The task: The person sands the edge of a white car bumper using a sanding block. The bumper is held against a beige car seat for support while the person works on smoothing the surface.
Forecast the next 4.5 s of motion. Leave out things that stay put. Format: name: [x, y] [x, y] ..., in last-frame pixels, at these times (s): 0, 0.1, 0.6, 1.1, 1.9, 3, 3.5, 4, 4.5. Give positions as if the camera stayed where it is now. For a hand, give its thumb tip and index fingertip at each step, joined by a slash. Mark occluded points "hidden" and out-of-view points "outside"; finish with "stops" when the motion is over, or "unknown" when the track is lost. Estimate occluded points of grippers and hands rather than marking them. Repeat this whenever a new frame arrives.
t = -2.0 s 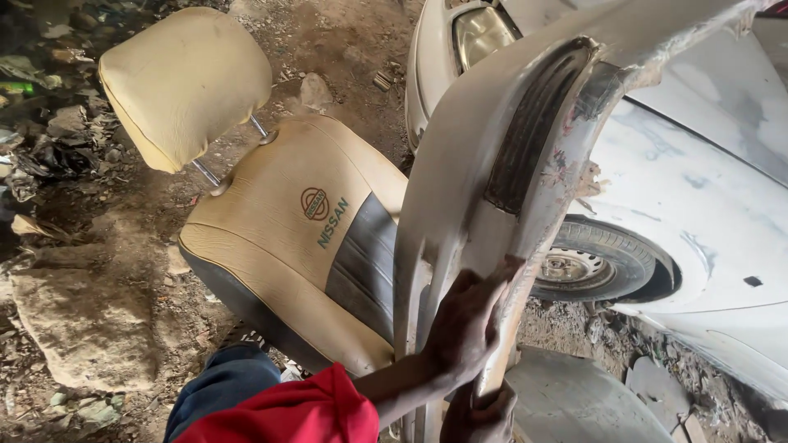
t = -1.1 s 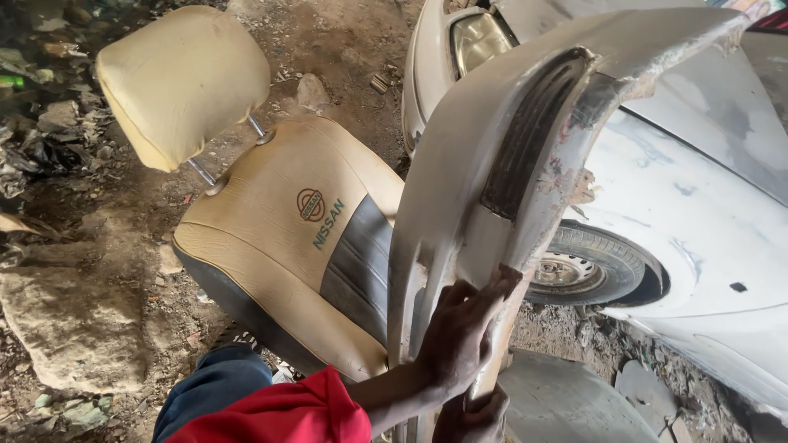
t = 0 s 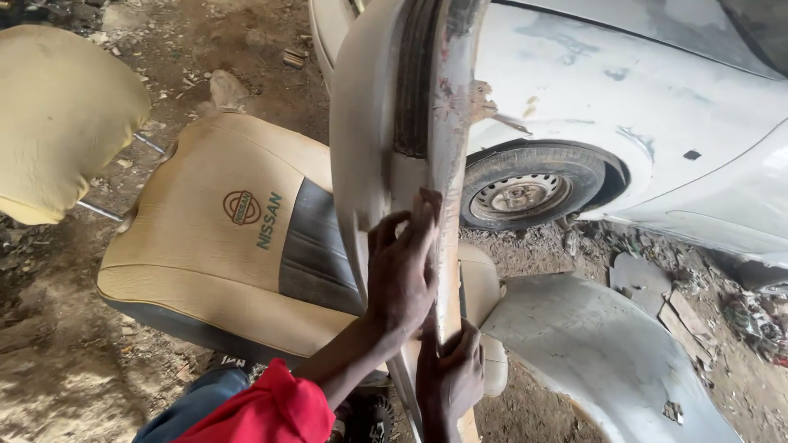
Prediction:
small reddish sandpaper block: [428, 201] [432, 211] [436, 231] [439, 236] [417, 224] [402, 214] [397, 205] [398, 201] [399, 196]
left hand: [425, 252]/[427, 195] [423, 264]/[430, 203] [426, 277]/[436, 230] [430, 277]/[444, 233] [409, 264]/[423, 218] [407, 243]/[413, 207] [391, 237]/[402, 217] [397, 240]/[410, 198] [397, 241]/[405, 189]
right hand: [426, 318]/[451, 332] [431, 322]/[452, 333] [434, 328]/[460, 326] [437, 328]/[458, 326] [426, 324]/[451, 329] [417, 336]/[447, 327] [426, 337]/[447, 325] [421, 335]/[454, 326] [424, 326]/[450, 328]

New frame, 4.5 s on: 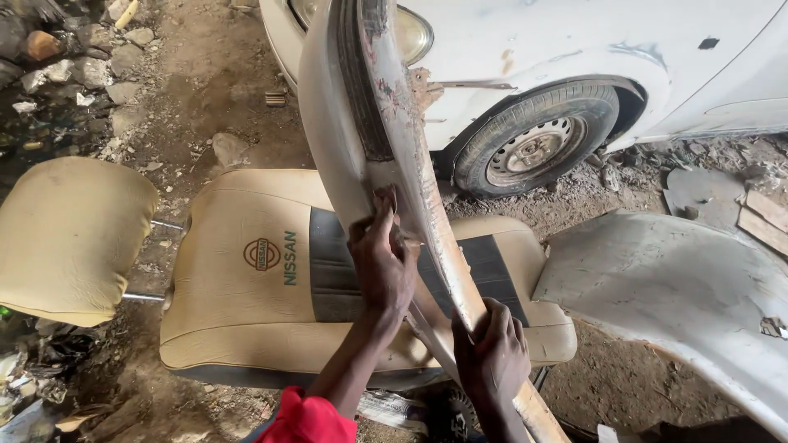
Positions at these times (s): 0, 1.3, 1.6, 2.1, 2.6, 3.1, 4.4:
small reddish sandpaper block: [385, 198] [370, 187] [393, 194] [400, 210] [396, 209] [395, 214] [432, 256]
left hand: [399, 240]/[388, 190] [373, 206]/[374, 188] [394, 234]/[394, 197] [400, 249]/[403, 209] [398, 248]/[400, 203] [399, 253]/[398, 207] [428, 302]/[440, 297]

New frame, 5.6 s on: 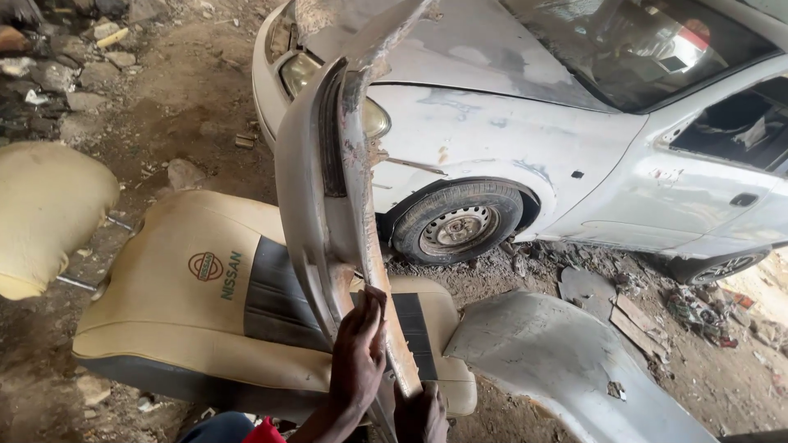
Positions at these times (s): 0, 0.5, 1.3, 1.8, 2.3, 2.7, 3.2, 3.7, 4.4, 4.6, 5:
small reddish sandpaper block: [374, 298] [379, 305] [390, 314] [383, 322] [384, 315] [382, 298] [380, 309] [376, 301] [370, 280] [380, 323] [370, 279]
left hand: [381, 330]/[378, 293] [374, 333]/[372, 288] [387, 325]/[385, 315] [379, 324]/[374, 316] [382, 325]/[369, 321] [383, 323]/[378, 317] [360, 286]/[372, 291] [343, 281]/[345, 292] [331, 286]/[317, 297] [332, 285]/[336, 297] [333, 285]/[326, 288]

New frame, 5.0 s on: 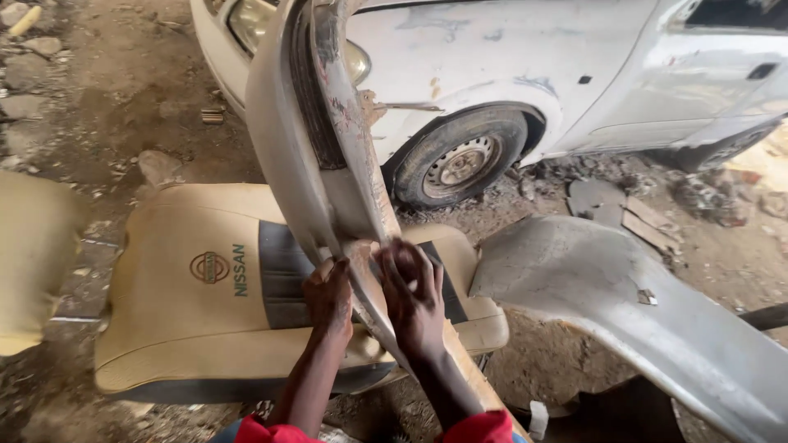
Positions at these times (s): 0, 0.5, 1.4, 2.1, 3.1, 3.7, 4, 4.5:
small reddish sandpaper block: [388, 250] [378, 236] [405, 287] [400, 278] [409, 300] [410, 299] [389, 250] [381, 231]
right hand: [383, 273]/[383, 258] [374, 258]/[373, 240] [395, 310]/[393, 295] [392, 302]/[387, 286] [402, 314]/[392, 302] [398, 315]/[396, 300] [381, 272]/[384, 258] [383, 260]/[381, 240]

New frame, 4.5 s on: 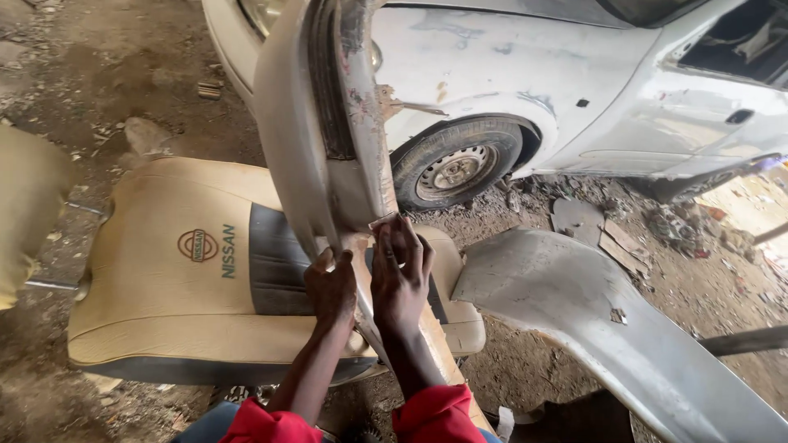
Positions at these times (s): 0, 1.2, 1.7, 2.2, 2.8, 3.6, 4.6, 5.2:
small reddish sandpaper block: [384, 225] [385, 196] [394, 250] [390, 253] [388, 209] [399, 268] [399, 262] [408, 280]
right hand: [382, 255]/[383, 234] [376, 221]/[377, 207] [383, 269]/[381, 258] [374, 276]/[380, 252] [375, 224]/[375, 212] [388, 287]/[389, 265] [391, 284]/[390, 269] [397, 299]/[395, 280]

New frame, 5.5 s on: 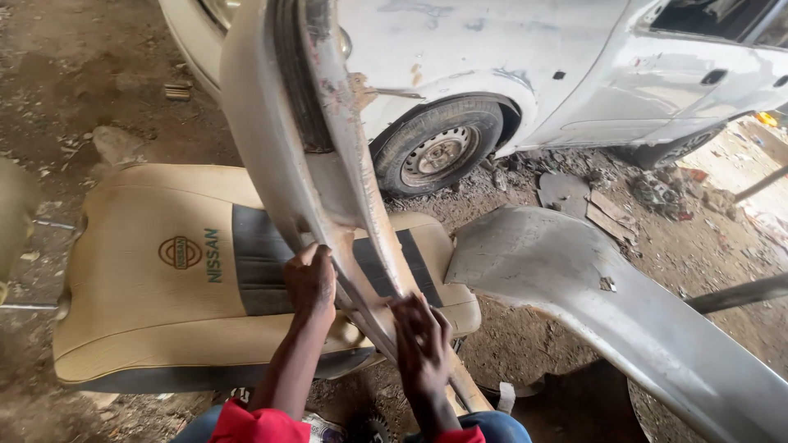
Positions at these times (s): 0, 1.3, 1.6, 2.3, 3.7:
small reddish sandpaper block: [405, 304] [379, 248] [404, 296] [407, 309] [402, 302]
left hand: [325, 248]/[334, 259] [326, 246]/[326, 260] [324, 247]/[320, 239] [326, 245]/[324, 238] [328, 243]/[323, 245]
right hand: [393, 322]/[395, 307] [369, 270]/[372, 252] [390, 316]/[389, 304] [402, 331]/[396, 319] [391, 319]/[388, 312]

